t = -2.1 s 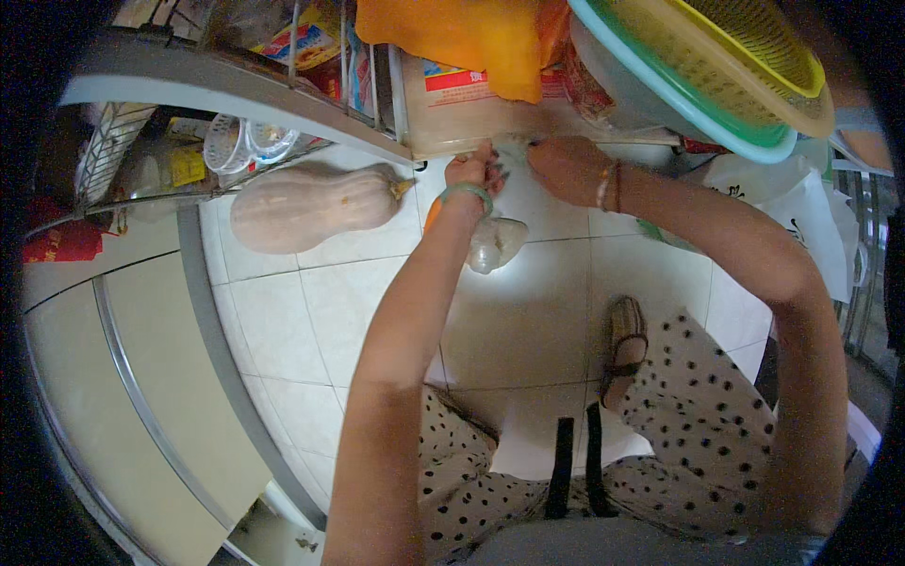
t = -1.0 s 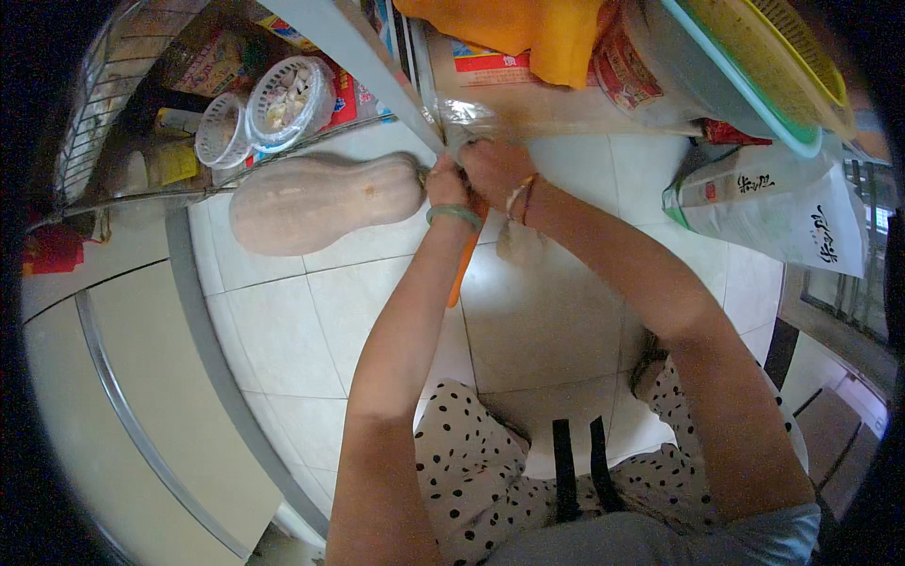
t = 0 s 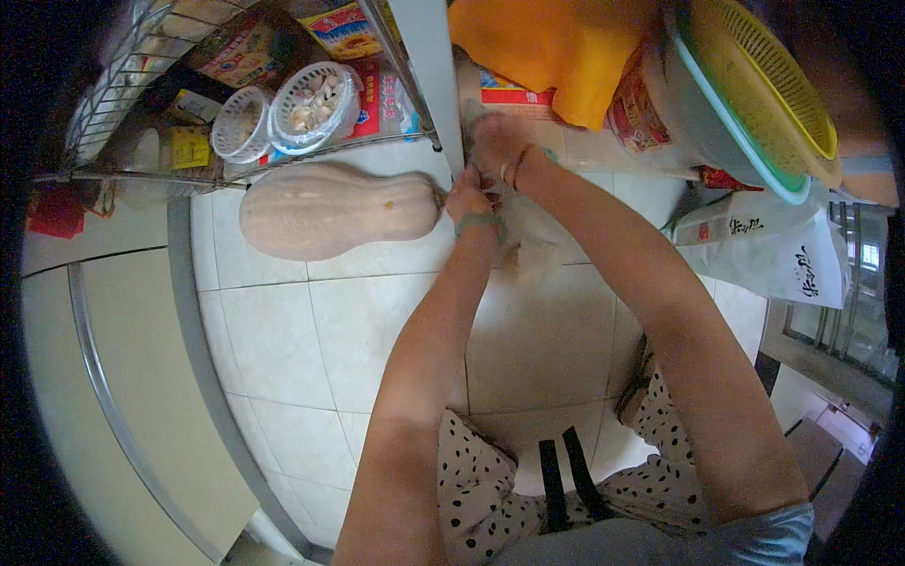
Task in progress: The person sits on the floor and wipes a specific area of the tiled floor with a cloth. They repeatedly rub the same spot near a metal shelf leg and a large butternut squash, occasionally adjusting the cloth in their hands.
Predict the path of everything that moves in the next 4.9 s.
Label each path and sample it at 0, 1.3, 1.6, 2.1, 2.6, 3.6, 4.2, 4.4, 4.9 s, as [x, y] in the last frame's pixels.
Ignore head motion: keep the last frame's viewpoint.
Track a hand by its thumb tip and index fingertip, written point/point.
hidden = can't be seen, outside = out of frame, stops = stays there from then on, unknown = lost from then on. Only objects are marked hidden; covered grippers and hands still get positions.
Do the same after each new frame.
light green cleaning cloth: [472, 116] [483, 175] [516, 169] [483, 168] [477, 156] [481, 163] [476, 158] [474, 167] [473, 169]
left hand: [472, 167]/[484, 173] [474, 181]/[482, 177] [472, 165]/[480, 180] [459, 166]/[470, 176] [462, 170]/[474, 177] [463, 164]/[475, 176] [473, 162]/[476, 171] [465, 165]/[464, 171] [468, 169]/[457, 171]
right hand: [483, 146]/[485, 144] [496, 199]/[506, 195] [528, 191]/[533, 189] [492, 185]/[495, 181] [491, 178]/[495, 174] [493, 177]/[500, 173] [484, 161]/[490, 157] [483, 179]/[489, 177] [489, 181]/[494, 182]

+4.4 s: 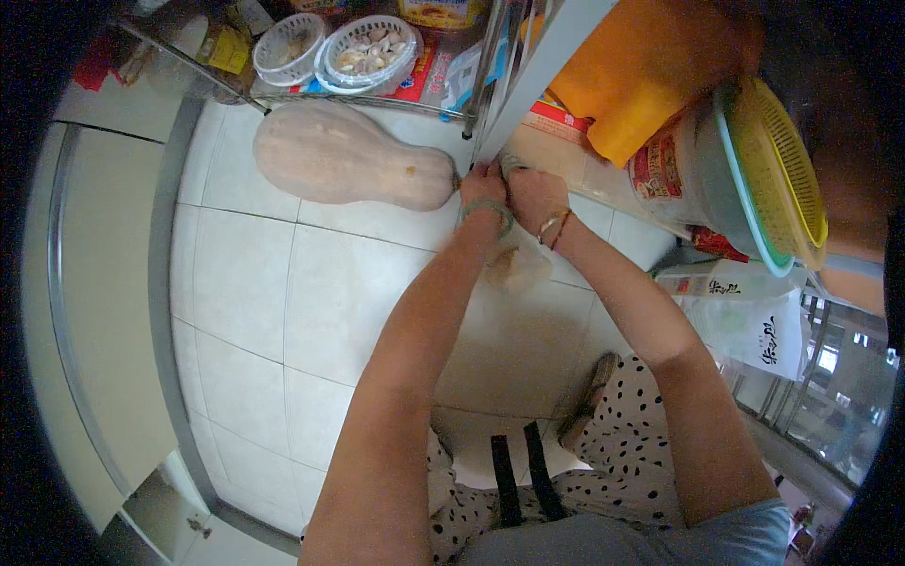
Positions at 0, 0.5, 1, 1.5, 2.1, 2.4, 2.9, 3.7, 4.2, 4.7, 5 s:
light green cleaning cloth: [509, 163] [507, 164] [517, 170] [548, 214] [581, 204] [608, 213] [611, 207] [616, 222] [632, 248] [606, 251] [589, 223]
left hand: [498, 158]/[493, 164] [498, 164]/[487, 162] [500, 161]/[504, 176] [510, 175]/[516, 186] [558, 160]/[562, 169] [571, 159]/[580, 184] [575, 196]/[571, 196] [563, 190]/[551, 178] [607, 216]/[613, 219] [596, 217]/[599, 215] [581, 208]/[590, 210]
right hand: [514, 176]/[519, 176] [519, 180]/[522, 183] [527, 185]/[532, 188] [543, 211]/[558, 226] [597, 178]/[575, 182] [648, 176]/[608, 177] [662, 181]/[630, 178] [663, 184]/[641, 185] [642, 214]/[639, 211] [630, 219]/[614, 224] [602, 212]/[588, 195]

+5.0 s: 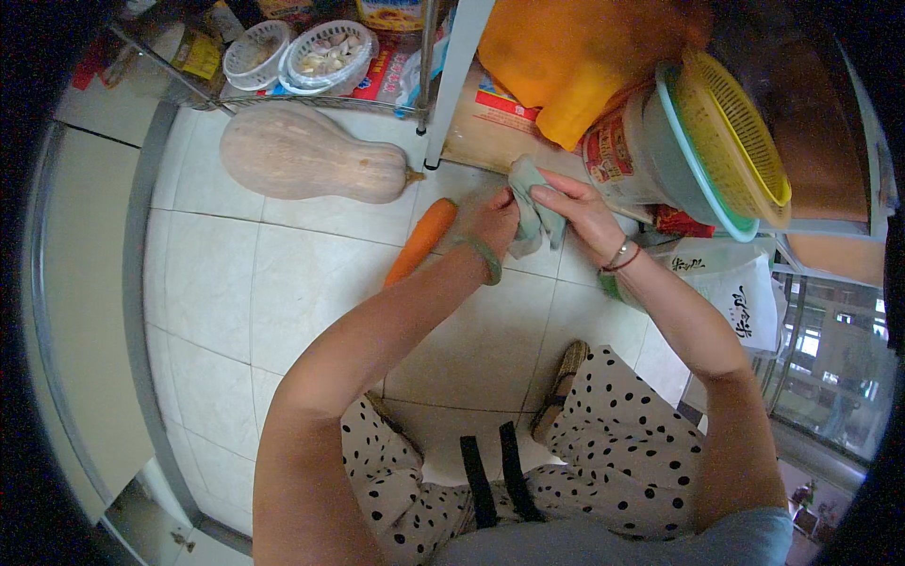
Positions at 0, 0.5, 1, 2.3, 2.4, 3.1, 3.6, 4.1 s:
light green cleaning cloth: [533, 205] [509, 157] [474, 145] [487, 152] [497, 137] [503, 158] [509, 164] [507, 142]
left hand: [525, 193]/[534, 195] [481, 191]/[476, 164] [451, 192]/[457, 156] [456, 192]/[478, 163] stops
right hand: [542, 191]/[529, 178] [509, 144]/[513, 129] [486, 162]/[475, 146] [505, 174]/[493, 152] [508, 156]/[498, 135] [514, 171]/[506, 151] [522, 179]/[513, 161] [512, 161]/[511, 144]

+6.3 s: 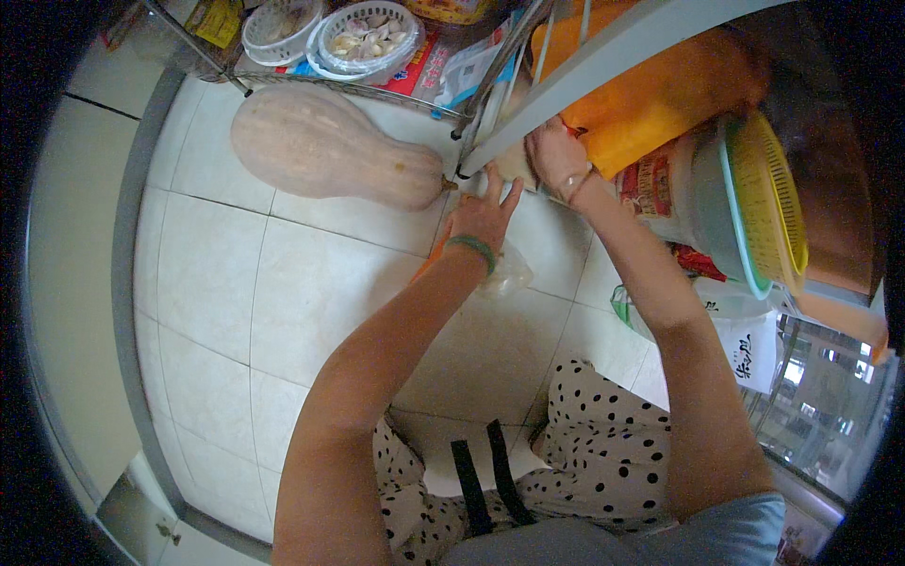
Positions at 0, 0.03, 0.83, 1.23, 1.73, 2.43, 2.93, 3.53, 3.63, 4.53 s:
light green cleaning cloth: [534, 153] [530, 164] [556, 182] [560, 165] [555, 179] [554, 160] [541, 170] [559, 185] [556, 188] [551, 185]
right hand: [531, 134]/[534, 121] [528, 150]/[531, 134] [555, 191]/[553, 170] [566, 157]/[570, 144] [564, 163]/[568, 161] [552, 159]/[557, 147] [552, 183]/[547, 156] [567, 212]/[554, 183] [570, 212]/[553, 183] [565, 209]/[546, 185]

